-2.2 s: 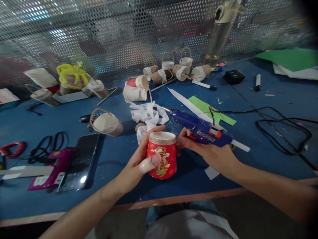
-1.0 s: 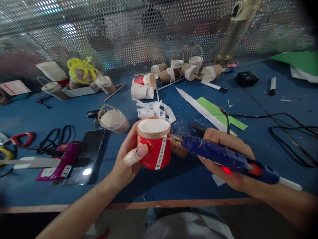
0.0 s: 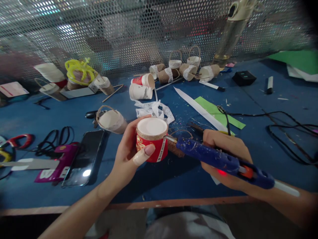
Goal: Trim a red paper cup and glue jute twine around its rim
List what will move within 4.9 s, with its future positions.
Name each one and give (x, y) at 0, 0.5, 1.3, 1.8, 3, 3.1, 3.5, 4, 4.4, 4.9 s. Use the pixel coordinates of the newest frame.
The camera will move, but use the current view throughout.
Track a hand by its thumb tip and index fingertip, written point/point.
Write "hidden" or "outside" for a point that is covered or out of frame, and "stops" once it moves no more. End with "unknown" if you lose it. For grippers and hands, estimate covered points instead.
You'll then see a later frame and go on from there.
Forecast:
red paper cup: (152, 140) (151, 141) (152, 142) (152, 144) (159, 145) (161, 146) (164, 149) (162, 150) (165, 155) (167, 158)
blue hot glue gun: (222, 161) (221, 158) (222, 158) (223, 160) (250, 139) (250, 140) (224, 147) (227, 140) (213, 133) (211, 133)
left hand: (151, 144)/(148, 120) (145, 143)/(148, 119) (148, 145)/(153, 120) (143, 143)/(152, 123) (154, 144)/(158, 127) (158, 147)/(160, 129) (164, 151)/(163, 126) (164, 151)/(161, 132) (164, 155)/(162, 135) (163, 158)/(162, 136)
right hand: (198, 157)/(216, 161) (200, 152)/(220, 158) (200, 153)/(217, 158) (199, 156)/(219, 160) (208, 136)/(213, 141) (209, 141)/(218, 139) (188, 153)/(199, 147) (189, 151)/(195, 147) (187, 145)/(194, 151) (185, 145)/(193, 150)

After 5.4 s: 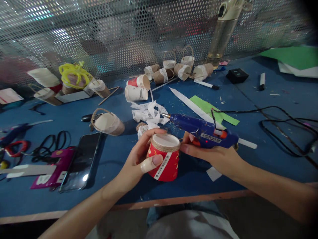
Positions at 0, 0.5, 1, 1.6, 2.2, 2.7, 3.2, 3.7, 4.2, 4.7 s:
red paper cup: (164, 158) (162, 154) (148, 146) (150, 145) (150, 143) (148, 144) (147, 144) (148, 145) (156, 149) (160, 151)
blue hot glue gun: (203, 131) (206, 134) (219, 149) (217, 163) (217, 162) (215, 153) (215, 155) (216, 156) (220, 136) (209, 140)
left hand: (159, 157)/(161, 135) (169, 165)/(162, 125) (144, 152)/(149, 123) (150, 153)/(151, 124) (147, 150)/(149, 124) (147, 150)/(146, 120) (145, 149)/(147, 122) (143, 148)/(151, 124) (153, 155)/(158, 127) (159, 155)/(161, 130)
right hand: (180, 146)/(187, 147) (177, 151)/(187, 141) (190, 151)/(206, 156) (194, 160)/(211, 163) (194, 157)/(212, 159) (194, 151)/(212, 154) (194, 153)/(213, 157) (194, 155)/(212, 158) (187, 144)/(189, 131) (178, 155)/(187, 145)

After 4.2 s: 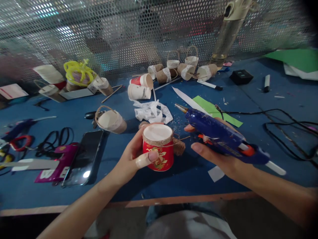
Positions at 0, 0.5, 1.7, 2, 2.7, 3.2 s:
red paper cup: (158, 148) (162, 150) (164, 154) stops
blue hot glue gun: (224, 137) (212, 141) (208, 131) (207, 132) stops
left hand: (155, 153)/(161, 126) (161, 153)/(164, 129) (162, 155)/(169, 133) (162, 156)/(168, 133) (164, 157)/(171, 129) (162, 165)/(172, 135)
right hand: (189, 144)/(192, 131) (180, 155)/(189, 145) (181, 147)/(188, 143) (180, 147)/(188, 145) (179, 145)/(189, 142) (178, 150)/(187, 141)

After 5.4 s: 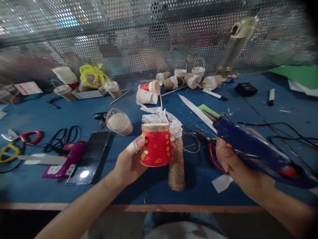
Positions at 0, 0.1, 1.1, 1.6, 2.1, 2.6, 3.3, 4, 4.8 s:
blue hot glue gun: hidden (237, 151) (227, 165) (227, 165) (227, 168) (226, 167) (226, 166) (225, 162) (226, 165)
left hand: (148, 136)/(164, 131) (147, 135)/(165, 133) (154, 149)/(157, 126) (156, 149)/(156, 128) (158, 151)/(156, 127) (153, 150)/(155, 126) (152, 150)/(154, 128) (153, 147)/(156, 126) (152, 147)/(159, 128)

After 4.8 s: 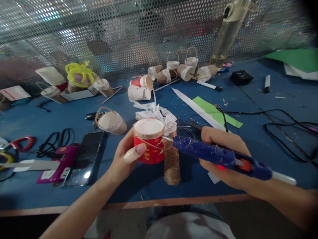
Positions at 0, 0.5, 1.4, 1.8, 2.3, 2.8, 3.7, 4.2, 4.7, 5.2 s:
red paper cup: (150, 141) (150, 144) (148, 145) (148, 144) (160, 146) (161, 144) (157, 147) (158, 149) (158, 153) (160, 155)
blue hot glue gun: (219, 157) (220, 158) (218, 152) (214, 145) (210, 145) (218, 144) (224, 138) (216, 131) (209, 132) (206, 133)
left hand: (143, 144)/(152, 125) (140, 144)/(155, 125) (137, 138)/(152, 124) (138, 137)/(151, 120) (158, 149)/(157, 126) (164, 150)/(158, 124) (167, 151)/(158, 130) (165, 152)/(157, 133) (163, 154)/(157, 134) (161, 159)/(158, 136)
right hand: (197, 154)/(216, 158) (197, 153)/(218, 158) (198, 151)/(216, 157) (200, 149)/(212, 154) (178, 160)/(187, 141) (182, 150)/(189, 147) (186, 146)/(193, 143) (184, 141)/(192, 145) (182, 143)/(189, 149) (180, 144)/(187, 148)

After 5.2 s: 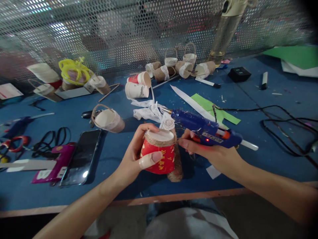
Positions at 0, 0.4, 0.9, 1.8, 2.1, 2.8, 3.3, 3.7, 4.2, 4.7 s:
red paper cup: (158, 152) (160, 154) (160, 153) (161, 152) (160, 150) (162, 151) (150, 142) (146, 141) (148, 138) (148, 138)
blue hot glue gun: (205, 129) (205, 130) (205, 130) (204, 129) (206, 130) (206, 130) (215, 143) (218, 151) (217, 158) (216, 161)
left hand: (160, 156)/(157, 133) (159, 157)/(159, 134) (162, 164)/(163, 123) (155, 153)/(163, 128) (163, 157)/(166, 127) (161, 159)/(164, 128) (146, 144)/(153, 120) (138, 144)/(150, 120) (145, 144)/(146, 120) (147, 145)/(149, 120)
right hand: (178, 141)/(186, 145) (178, 143)/(188, 141) (176, 145)/(187, 140) (177, 144)/(190, 140) (176, 144)/(189, 139) (177, 145)/(190, 140) (183, 150)/(198, 151) (191, 150)/(202, 152) (194, 151)/(209, 156) (195, 153)/(209, 157)

